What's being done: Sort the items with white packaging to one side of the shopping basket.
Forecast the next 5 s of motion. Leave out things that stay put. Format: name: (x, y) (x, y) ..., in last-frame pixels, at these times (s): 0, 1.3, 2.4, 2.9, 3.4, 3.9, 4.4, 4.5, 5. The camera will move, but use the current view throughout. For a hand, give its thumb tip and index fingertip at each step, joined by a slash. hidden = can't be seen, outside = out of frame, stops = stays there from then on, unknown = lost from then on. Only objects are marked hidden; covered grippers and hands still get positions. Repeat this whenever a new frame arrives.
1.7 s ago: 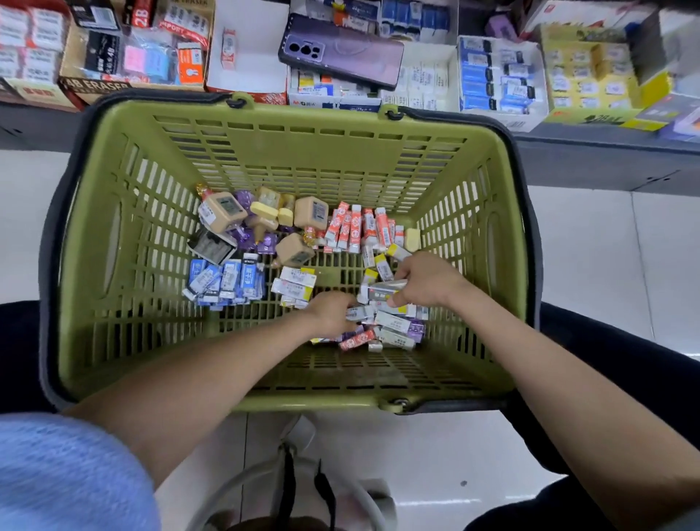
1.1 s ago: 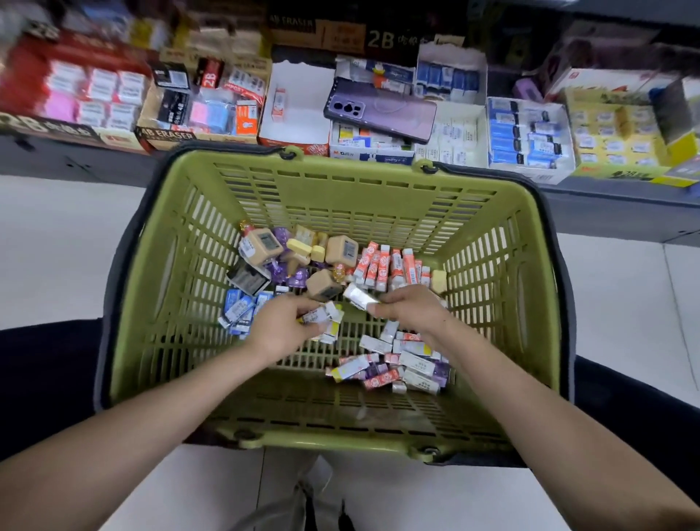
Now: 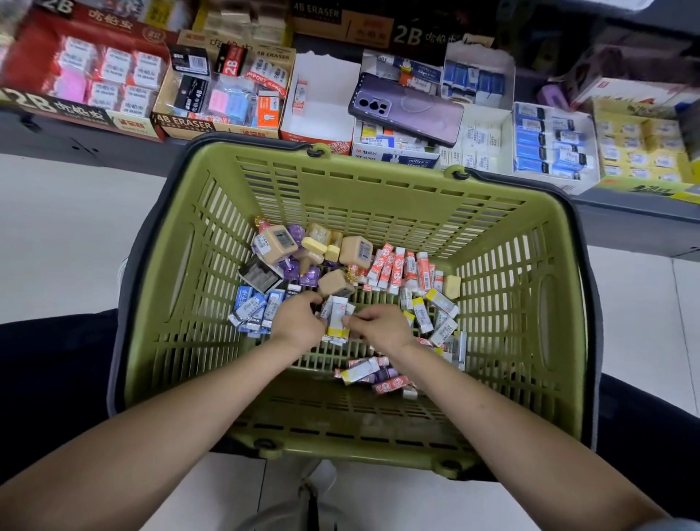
white eraser with yellow band: (360, 371) (373, 364) (322, 316) (327, 313) (326, 312) (328, 306) stops
white eraser with yellow band: hidden (437, 338) (360, 317) (357, 322) stops
white eraser with yellow band: (442, 303) (442, 303) (442, 303) (442, 303) (436, 298) (439, 295) (434, 300) (430, 301) (395, 303)
left hand: (324, 312)/(319, 291) (371, 373)/(375, 353) (324, 297)/(324, 292) (325, 298)/(324, 285) (327, 298)/(329, 286) (344, 302)/(342, 273) (336, 309)/(339, 280) stops
right hand: (341, 316)/(350, 333) (436, 342)/(439, 329) (355, 320)/(362, 325) (362, 329)/(372, 330) (431, 308)/(431, 315) (436, 302)/(442, 307) (427, 308)/(440, 290) (427, 308)/(433, 302) (387, 318)/(401, 319)

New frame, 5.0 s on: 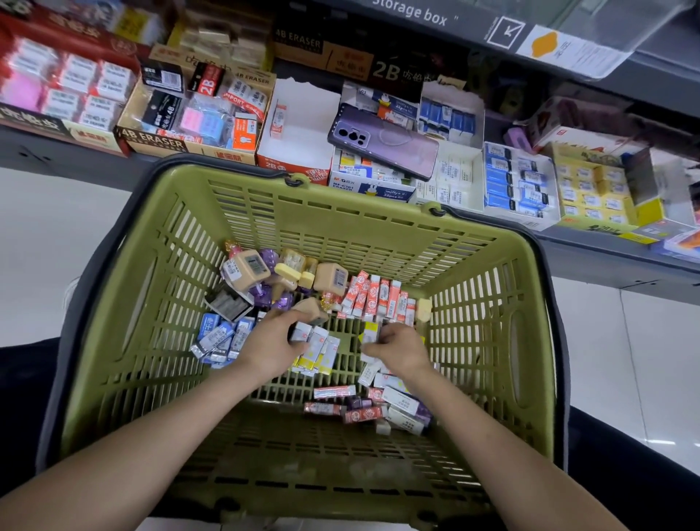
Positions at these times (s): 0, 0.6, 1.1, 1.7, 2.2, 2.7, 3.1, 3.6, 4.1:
white eraser with yellow band: (370, 333) (332, 357) (329, 352) (329, 352) (329, 352) (329, 352) (329, 352) (329, 352) hidden
white eraser with printed label: (369, 372) (369, 371) (370, 370) (372, 366) (461, 326) (475, 313) (485, 299) (484, 298) (412, 325)
white eraser with yellow band: hidden hidden hidden hidden (416, 361) (416, 361) (416, 361) (422, 358) (363, 322)
left hand: (310, 340)/(310, 310) (307, 339)/(308, 310) (307, 340)/(307, 312) (307, 333)/(302, 305) (395, 356)/(395, 342) (398, 383)/(397, 360) (413, 346)/(408, 336) (425, 362)/(410, 351) (371, 326)/(363, 301)
right hand: (361, 347)/(375, 349) (333, 361)/(345, 350) (365, 369)/(372, 348) (375, 364)/(375, 353) (460, 331)/(454, 309) (465, 309)/(462, 287) (480, 295)/(475, 277) (479, 296)/(471, 278) (412, 308)/(412, 296)

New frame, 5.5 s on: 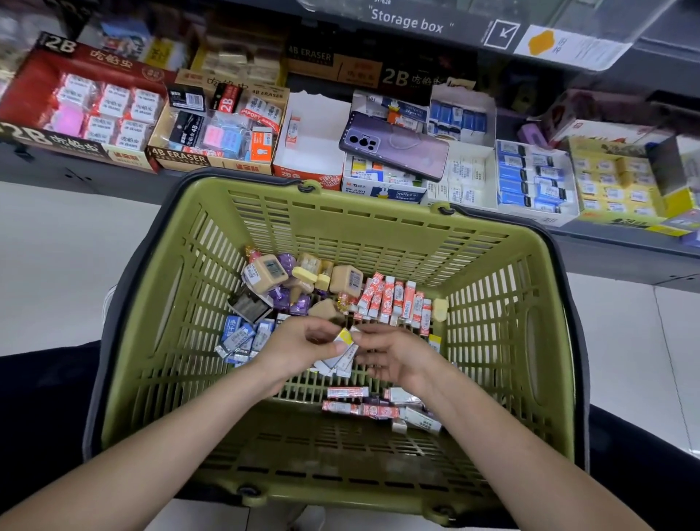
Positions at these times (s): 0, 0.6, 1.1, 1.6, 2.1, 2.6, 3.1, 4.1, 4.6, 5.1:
white eraser with yellow band: (339, 344) (314, 338) (346, 346) (344, 353) (344, 353) hidden hidden hidden hidden hidden
white eraser with yellow band: (434, 344) (434, 344) (434, 344) (432, 342) (429, 340) (337, 349) (345, 355) stops
pink and white tube-shaped eraser: hidden hidden hidden hidden hidden hidden hidden (412, 401) (386, 349) (368, 344)
white eraser with printed label: hidden hidden hidden hidden hidden hidden hidden (422, 394) (402, 352) (400, 337)
left hand: (349, 345)/(347, 332) (316, 324)/(314, 316) (337, 336)/(338, 323) (321, 337)/(320, 308) (327, 347)/(324, 312) (325, 335)/(323, 309) (354, 340)/(358, 321) (353, 340)/(360, 331) (391, 372)/(386, 336) (370, 341)/(371, 327)
right hand: (348, 340)/(350, 330) (343, 338)/(352, 334) (349, 334)/(349, 330) (413, 331)/(417, 331) (419, 355)/(430, 332) (339, 340)/(354, 329) (426, 394)/(425, 371) (412, 418)/(403, 389) (384, 364)/(376, 348) (377, 332)/(374, 326)

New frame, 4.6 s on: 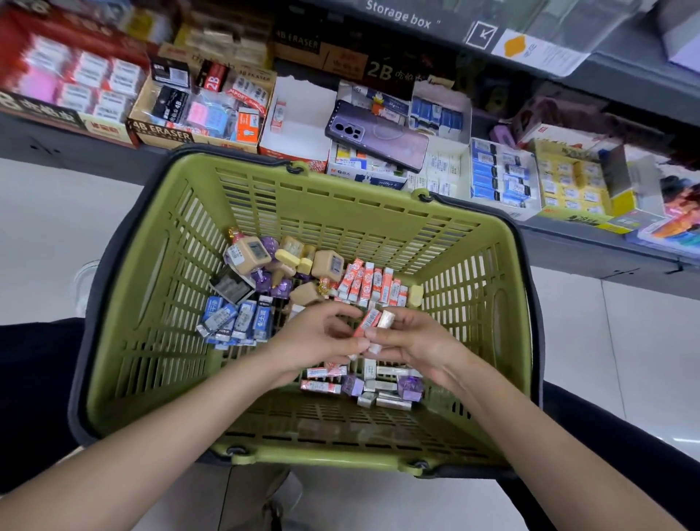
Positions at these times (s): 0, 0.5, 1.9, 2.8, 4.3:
pink and white tube-shaped eraser: (366, 325) (350, 321) hidden hidden hidden
white eraser with printed label: (382, 328) (379, 315) (333, 334) (299, 330) (294, 324)
white eraser with printed label: hidden (370, 368) (370, 368) (372, 372) (318, 326)
white eraser with printed label: hidden hidden hidden (384, 355) (392, 333)
left hand: (371, 345)/(367, 314) (351, 318)/(353, 306) (335, 325)/(340, 314) (301, 320)/(316, 321) (314, 336)/(311, 314)
right hand: (365, 338)/(357, 325) (359, 310)/(355, 305) (376, 378)/(373, 351) (363, 360)/(364, 360) (389, 339)/(381, 320)

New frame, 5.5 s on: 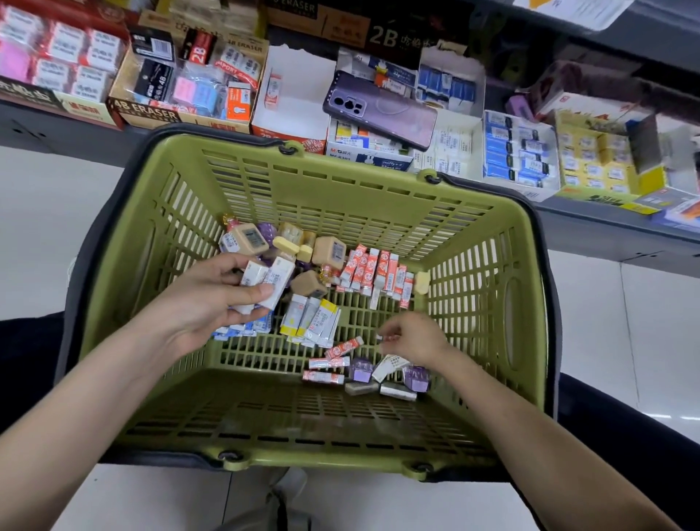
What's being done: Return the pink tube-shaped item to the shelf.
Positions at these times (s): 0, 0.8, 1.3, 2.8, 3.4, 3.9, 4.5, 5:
white eraser with printed label: (250, 285) (241, 268) (219, 252) (262, 279) (256, 275) (253, 276) (262, 280) (263, 281)
white eraser with printed label: (276, 281) (265, 261) (244, 244) (284, 273) (279, 269) (277, 270) (285, 275) (285, 276)
bunch of pink tube-shaped erasers: (339, 354) (322, 366) (323, 374) (400, 275) (400, 275) (400, 275) hidden hidden
pale yellow eraser: (422, 282) (422, 282) (422, 282) (423, 273) (335, 363) (320, 372) stops
pink and white tube-shaped eraser: (323, 377) (323, 377) (323, 377) (323, 377) (323, 377) (332, 354) (407, 285) (409, 276)
left hand: (275, 293)/(277, 267) (265, 274)/(263, 251) (243, 256)/(242, 235) (282, 283)/(286, 259) (277, 278)/(277, 255) (276, 280)/(276, 257) (283, 285)/(284, 260) (286, 286)/(284, 262)
right hand: (376, 350)/(377, 336) (323, 380)/(336, 369) (332, 384)/(343, 381) (416, 275)/(425, 276) (333, 377)/(338, 362) (334, 356)/(342, 340) (399, 287)/(402, 290) (378, 344)/(381, 328)

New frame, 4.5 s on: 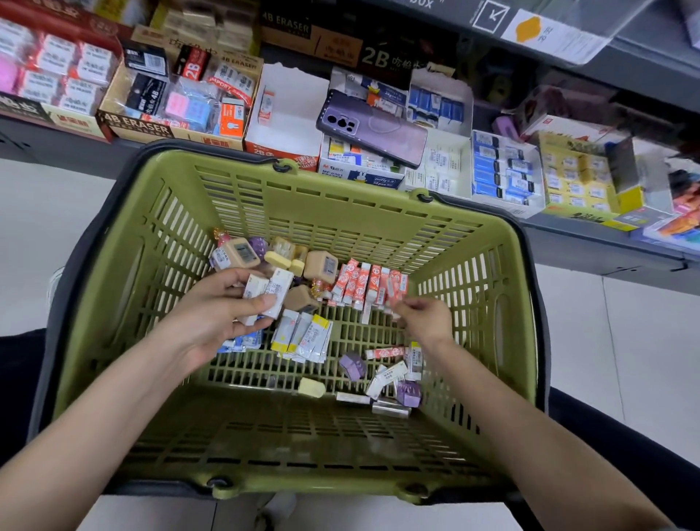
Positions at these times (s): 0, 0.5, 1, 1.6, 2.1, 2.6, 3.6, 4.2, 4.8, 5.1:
white eraser with printed label: (254, 297) (255, 298) (271, 307) (288, 320) (263, 306) (250, 305) (249, 302) (323, 324) (349, 334) (371, 339)
white eraser with printed label: (277, 291) (277, 292) (293, 309) (308, 321) (283, 303) (270, 299) (270, 296) (345, 328) (381, 351) hidden
white eraser with printed label: (393, 373) (393, 373) (393, 373) (381, 379) (374, 386) (370, 378) (370, 342) (370, 352) (370, 352) hidden
white eraser with printed label: (376, 386) (376, 386) (376, 386) (376, 386) (376, 386) (372, 391) (361, 354) (364, 355) (368, 356) hidden
pink and white tube-shaped eraser: (385, 353) (375, 356) (401, 282) stops
left hand: (275, 301)/(276, 276) (278, 303)/(277, 278) (291, 318)/(291, 293) (309, 332)/(314, 307) (284, 317)/(289, 293) (271, 311)/(275, 288) (272, 310)/(276, 285) (343, 340)/(346, 318) (364, 322)/(356, 305) (379, 329)/(375, 310)
right hand: (391, 301)/(393, 305) (370, 358)/(372, 343) (387, 282)/(395, 283) (382, 385)/(368, 365) (382, 385)/(376, 372) (371, 391)/(372, 379) (364, 356)/(380, 350) (345, 323)/(342, 313) (387, 343)/(382, 330) (375, 324)/(369, 310)

